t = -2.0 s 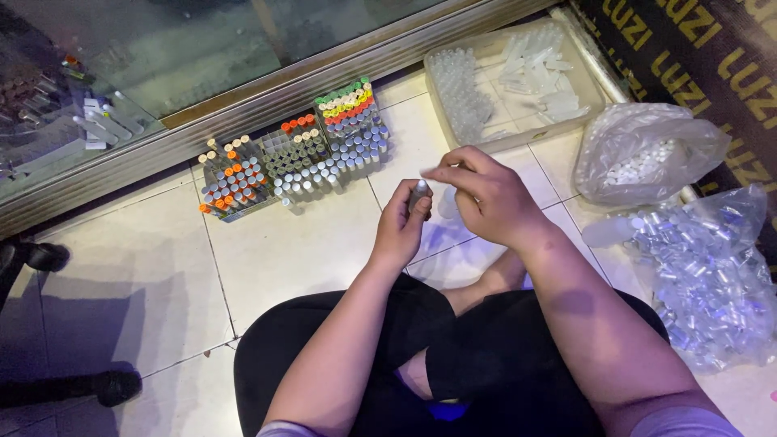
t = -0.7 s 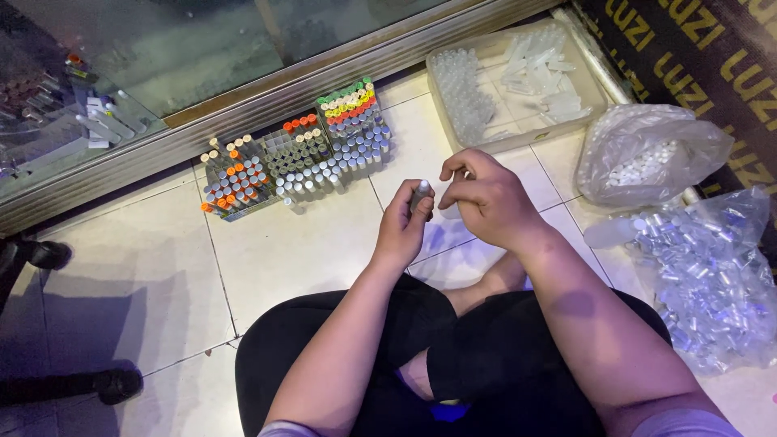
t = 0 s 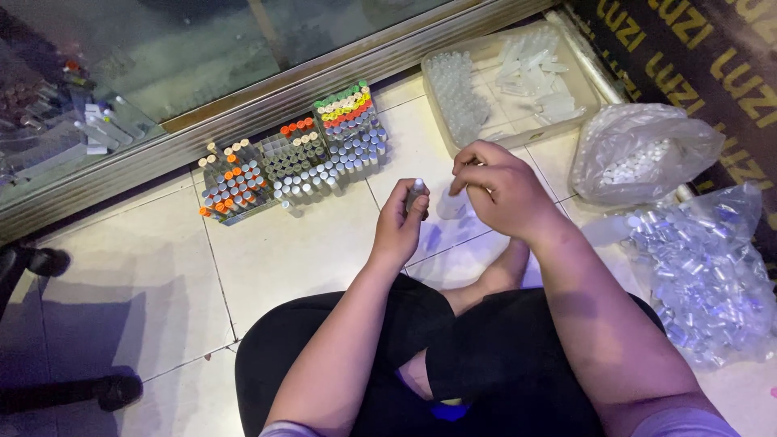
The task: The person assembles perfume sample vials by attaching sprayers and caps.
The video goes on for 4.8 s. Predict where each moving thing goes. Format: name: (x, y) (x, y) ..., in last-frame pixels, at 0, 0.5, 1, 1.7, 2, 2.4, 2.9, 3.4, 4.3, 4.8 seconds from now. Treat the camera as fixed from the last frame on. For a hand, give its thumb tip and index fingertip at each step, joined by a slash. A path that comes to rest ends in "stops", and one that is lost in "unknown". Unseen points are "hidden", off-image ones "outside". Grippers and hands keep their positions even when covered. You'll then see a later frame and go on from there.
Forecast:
clear perfume vial with white sprayer: (414, 194) (436, 211) (492, 255) (588, 261) (630, 267) (610, 261) (516, 231) (413, 191) (416, 199) (418, 200)
silver metal vial cap: hidden hidden hidden hidden hidden (654, 272) (671, 233) (438, 171) (435, 187) (438, 191)
left hand: (423, 195)/(426, 192) (451, 217)/(448, 201) (506, 267)/(507, 252) (608, 275)/(606, 260) (651, 284)/(648, 265) (629, 276)/(625, 260) (534, 242)/(529, 225) (434, 196)/(425, 177) (441, 202)/(432, 179) (441, 205)/(431, 182)
right hand: (471, 175)/(458, 197) (542, 247)/(542, 250) (668, 355)/(657, 339) (659, 294)/(643, 286) (657, 281)/(648, 261) (657, 281)/(655, 272) (684, 244)/(669, 224) (447, 180)/(439, 161) (450, 181)/(450, 177) (449, 184)/(450, 187)

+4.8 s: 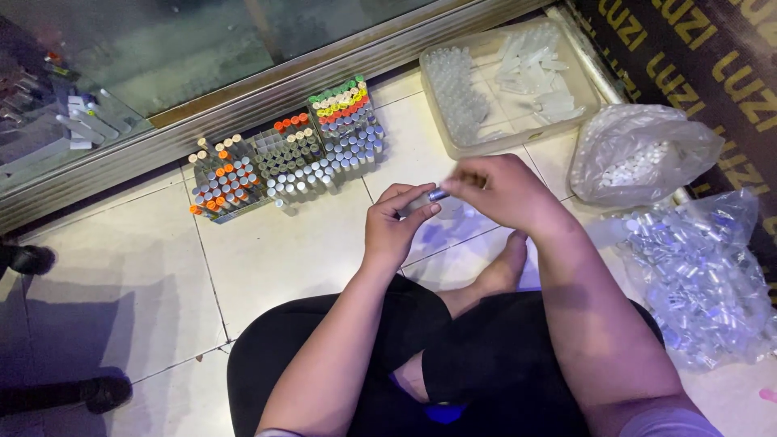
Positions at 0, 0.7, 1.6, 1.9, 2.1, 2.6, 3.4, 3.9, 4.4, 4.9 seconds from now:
clear perfume vial with white sprayer: (418, 203) (423, 205) (456, 214) (462, 215) (461, 215) (516, 175) (439, 218) (441, 214) (448, 211) (489, 202)
silver metal vial cap: (438, 194) (441, 197) (487, 208) (492, 205) (489, 205) (547, 172) (459, 215) (462, 210) (471, 209) (511, 199)
left hand: (441, 208)/(432, 184) (447, 210)/(440, 187) (477, 224)/(466, 204) (475, 226)/(471, 205) (472, 225)/(464, 206) (391, 168)/(386, 160) (397, 166)/(429, 159) (393, 165)/(427, 159) (388, 173)/(424, 166) (385, 175)/(421, 165)
right hand: (450, 188)/(450, 190) (447, 192)/(450, 191) (477, 209)/(474, 209) (483, 202)/(481, 202) (475, 198)/(473, 200) (521, 168)/(516, 164) (454, 206)/(452, 202) (449, 213)/(451, 215) (458, 204)/(460, 199) (476, 199)/(489, 192)

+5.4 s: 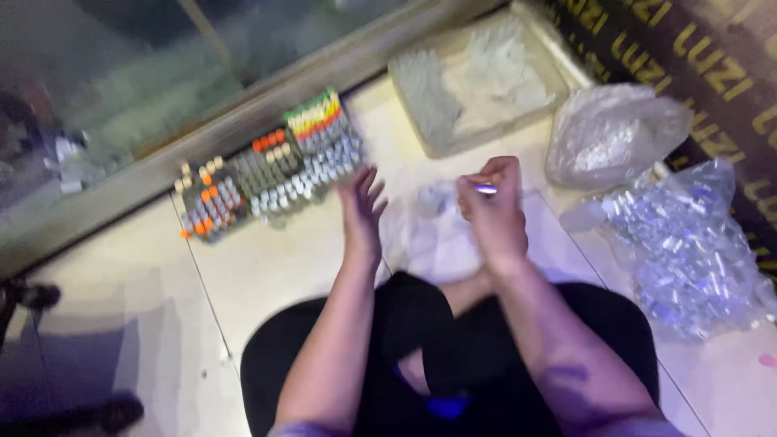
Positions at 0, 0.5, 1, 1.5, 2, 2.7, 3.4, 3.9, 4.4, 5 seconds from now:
clear perfume vial with white sprayer: (465, 189) (445, 206) (427, 209) (410, 216) (408, 231) (429, 208) (418, 227) (418, 225) (418, 244) (467, 213)
silver metal vial cap: (486, 189) (466, 201) (447, 203) (428, 214) (426, 231) (450, 202) (439, 223) (441, 219) (440, 239) (488, 211)
left hand: (350, 187)/(385, 177) (339, 189)/(381, 169) (347, 185)/(385, 171) (351, 178)/(392, 161) (361, 192)/(405, 178) (352, 180)/(396, 162) (371, 196)/(401, 180) (348, 200)/(397, 185) (373, 207)/(397, 186) (348, 197)/(396, 179)
right hand: (440, 200)/(455, 183) (439, 197)/(458, 187) (427, 201)/(447, 188) (413, 231)/(424, 210) (411, 231)/(413, 221) (418, 202)/(433, 187) (425, 221)/(435, 215) (422, 225)/(431, 213) (429, 233)/(437, 229) (444, 216)/(451, 210)

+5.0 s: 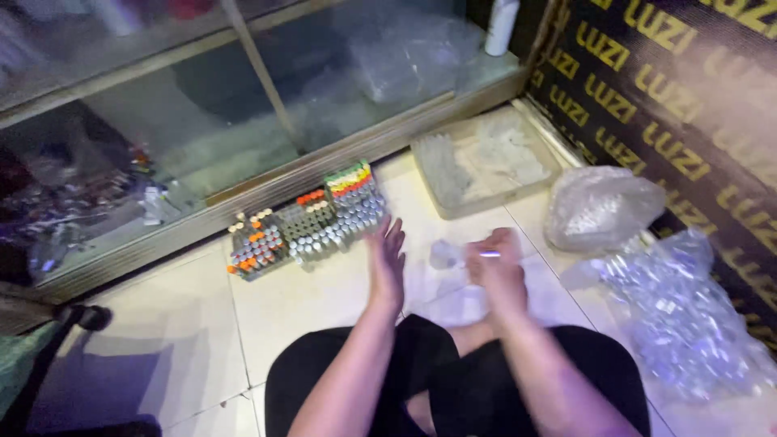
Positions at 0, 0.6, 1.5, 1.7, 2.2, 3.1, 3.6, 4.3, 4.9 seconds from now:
clear perfume vial with white sprayer: (471, 256) (459, 278) (440, 274) (439, 269) (432, 271) (427, 268) (431, 269) (425, 261) (445, 275)
silver metal vial cap: (489, 255) (477, 280) (459, 274) (458, 265) (449, 270) (447, 267) (452, 264) (445, 257) (463, 274)
left hand: (375, 232)/(414, 224) (383, 233)/(414, 223) (386, 234)/(425, 221) (380, 237)/(414, 223) (399, 234)/(419, 223) (400, 233)/(429, 231) (397, 230)/(430, 220) (398, 228)/(435, 227) (394, 227)/(433, 219)
right hand: (452, 257)/(458, 252) (444, 265)/(458, 257) (440, 263)/(458, 255) (434, 264)/(447, 255) (430, 274)/(441, 268) (431, 264)/(440, 261) (429, 272)/(442, 263) (430, 262)/(439, 257) (428, 268)/(440, 263)

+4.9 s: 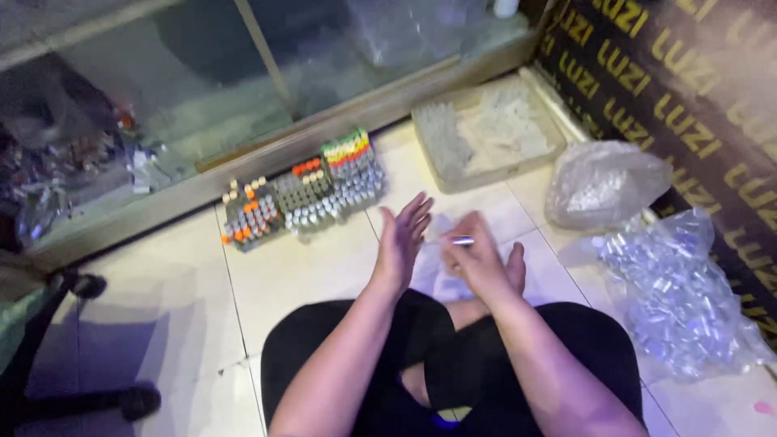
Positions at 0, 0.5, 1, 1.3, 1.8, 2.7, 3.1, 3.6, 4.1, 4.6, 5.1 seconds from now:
clear perfume vial with white sprayer: (444, 243) (441, 250) (434, 248) (430, 252) (431, 265) (430, 240) (432, 245) (431, 252) (427, 246) (433, 259) (439, 238)
silver metal vial cap: (463, 242) (458, 246) (453, 246) (448, 248) (448, 259) (446, 236) (449, 241) (449, 247) (444, 243) (451, 254) (457, 235)
left hand: (391, 195)/(432, 186) (381, 208)/(412, 194) (413, 197)/(434, 196) (378, 209)/(433, 206) (375, 202)/(422, 190) (383, 202)/(407, 190) (408, 211)/(441, 215) (396, 203)/(430, 197) (383, 208)/(406, 195) (389, 205)/(424, 198) (370, 198)/(405, 192)
right hand: (426, 236)/(439, 231) (426, 241)/(440, 229) (431, 242)/(438, 238) (445, 241)/(456, 235) (438, 260)/(453, 238) (485, 227)/(457, 221) (432, 242)/(433, 229) (460, 241)/(448, 233) (513, 224)/(471, 222) (461, 249)/(443, 236) (443, 234)/(454, 224)

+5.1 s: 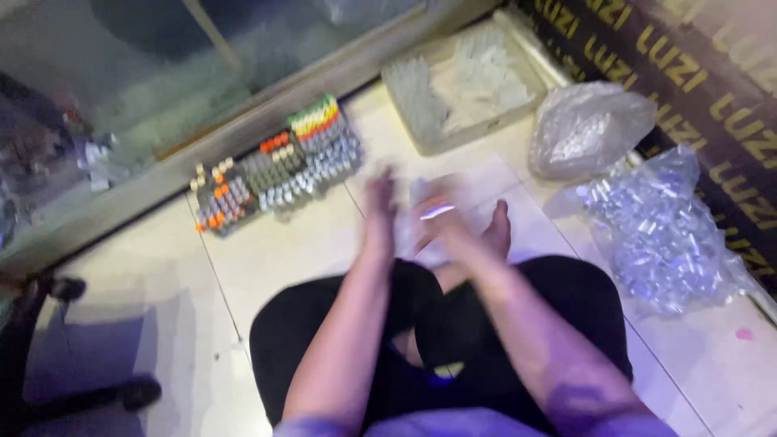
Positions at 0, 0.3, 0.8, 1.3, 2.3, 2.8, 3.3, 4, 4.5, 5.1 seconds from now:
clear perfume vial with white sprayer: (419, 216) (449, 213) (415, 251) (413, 215) (428, 201) (405, 217) (435, 208) (406, 212) (416, 205) (420, 204)
silver metal vial cap: (437, 211) (465, 213) (431, 247) (435, 212) (445, 197) (430, 207) (454, 206) (426, 208) (435, 191) (434, 194)
left hand: (342, 181)/(381, 171) (360, 188)/(396, 182) (364, 191)/(410, 184) (367, 180)/(408, 174) (333, 181)/(365, 168) (357, 185)/(398, 171) (358, 179)/(394, 163) (359, 178)/(400, 168) (425, 211)/(426, 208) (417, 212)/(421, 218)
right hand: (422, 211)/(434, 200) (426, 234)/(426, 223) (437, 229)/(417, 228) (424, 213)/(429, 200) (417, 217)/(417, 201) (409, 207)/(412, 200) (424, 200)/(431, 197) (408, 205)/(411, 194) (425, 191)/(426, 190) (432, 198)/(430, 182)

